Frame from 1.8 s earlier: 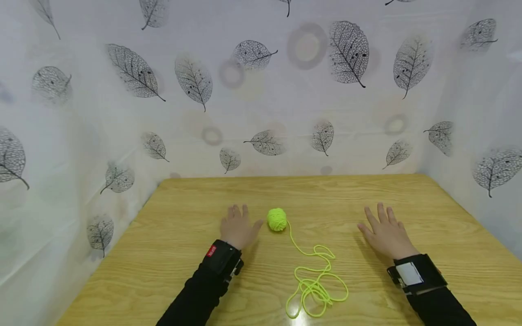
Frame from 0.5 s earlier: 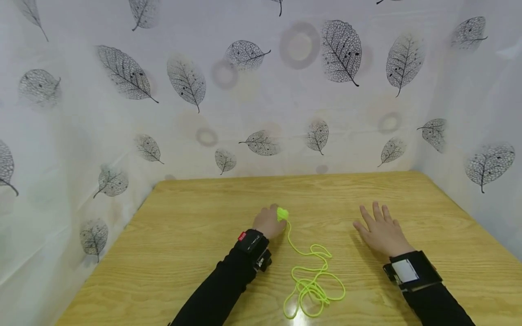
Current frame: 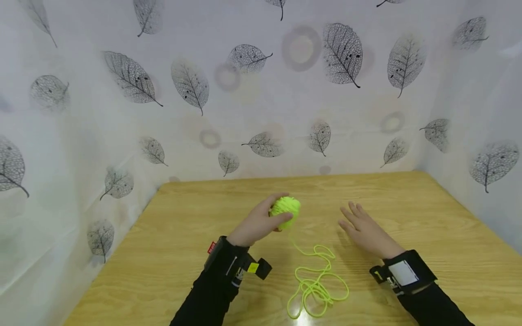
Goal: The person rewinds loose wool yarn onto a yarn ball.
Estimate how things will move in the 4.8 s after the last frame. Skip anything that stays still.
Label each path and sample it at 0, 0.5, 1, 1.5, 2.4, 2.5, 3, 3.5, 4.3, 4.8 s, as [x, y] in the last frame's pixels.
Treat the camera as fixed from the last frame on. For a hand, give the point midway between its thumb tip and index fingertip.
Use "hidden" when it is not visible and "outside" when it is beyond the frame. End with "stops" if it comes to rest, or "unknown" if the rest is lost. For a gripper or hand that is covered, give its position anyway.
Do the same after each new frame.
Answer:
neon yellow yarn ball: [285, 212] [283, 207] [274, 209] [293, 238] [282, 209] [279, 208] [290, 236] [298, 244] [274, 205] [272, 215]
left hand: [291, 204] [284, 200] [277, 208] [297, 235] [280, 208] [280, 207] [295, 234] [297, 239] [275, 205] [274, 213]
right hand: [339, 214] [282, 222] [286, 241] [317, 228] [288, 242] [287, 246] [306, 241] [307, 226] [288, 248] [299, 248]

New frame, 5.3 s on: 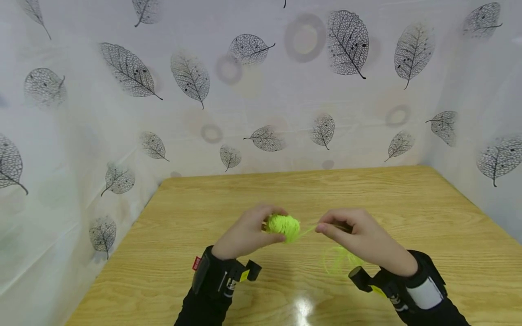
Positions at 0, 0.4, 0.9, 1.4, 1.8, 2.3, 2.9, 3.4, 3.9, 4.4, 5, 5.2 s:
neon yellow yarn ball: [283, 227] [295, 247] [295, 244] [288, 208] [280, 202] [284, 225] [300, 247] [289, 214] [282, 210] [294, 236] [298, 227] [294, 215]
left hand: [287, 227] [297, 246] [293, 239] [286, 206] [281, 201] [288, 222] [302, 240] [288, 210] [283, 207] [298, 233] [296, 223] [292, 211]
right hand: [318, 230] [326, 220] [312, 220] [293, 231] [290, 245] [302, 239] [312, 217] [294, 232] [294, 244] [314, 226] [309, 224] [298, 231]

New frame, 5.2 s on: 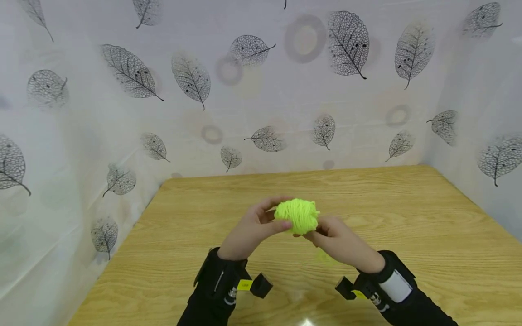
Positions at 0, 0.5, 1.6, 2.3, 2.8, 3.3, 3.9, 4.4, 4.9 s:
neon yellow yarn ball: [296, 216] [285, 206] [305, 246] [288, 207] [276, 193] [272, 197] [297, 234] [306, 244] [294, 212]
left hand: [294, 211] [285, 203] [305, 241] [284, 202] [273, 191] [272, 195] [300, 231] [305, 238] [291, 208]
right hand: [300, 231] [295, 249] [323, 218] [299, 230] [290, 247] [303, 250] [325, 220] [317, 218] [300, 235]

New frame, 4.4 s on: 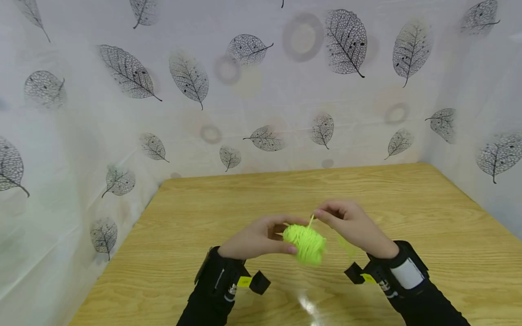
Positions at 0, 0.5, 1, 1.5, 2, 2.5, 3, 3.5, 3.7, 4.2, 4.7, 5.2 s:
neon yellow yarn ball: [304, 244] [292, 211] [275, 196] [277, 201] [296, 233] [302, 239] [287, 202] [278, 196] [279, 199] [295, 229] [304, 249] [289, 210]
left hand: [304, 237] [289, 207] [274, 192] [277, 198] [299, 229] [300, 233] [283, 199] [276, 194] [278, 197] [297, 226] [303, 242] [284, 205]
right hand: [315, 217] [299, 235] [296, 249] [309, 248] [330, 222] [321, 212] [295, 232] [296, 245] [301, 244] [325, 224] [328, 212] [303, 225]

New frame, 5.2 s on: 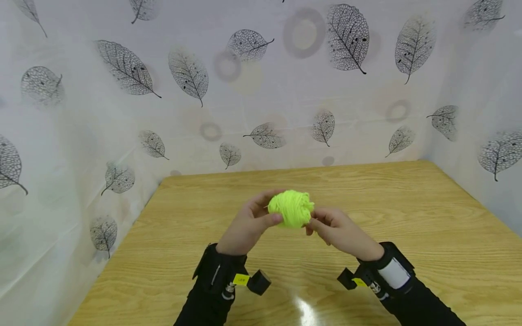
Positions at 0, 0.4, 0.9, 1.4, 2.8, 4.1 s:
neon yellow yarn ball: [290, 208] [285, 196] [286, 205] [308, 242] [299, 201] [298, 229]
left hand: [285, 204] [280, 194] [287, 203] [310, 237] [294, 198] [290, 228]
right hand: [304, 224] [295, 242] [309, 244] [324, 229] [302, 212] [302, 230]

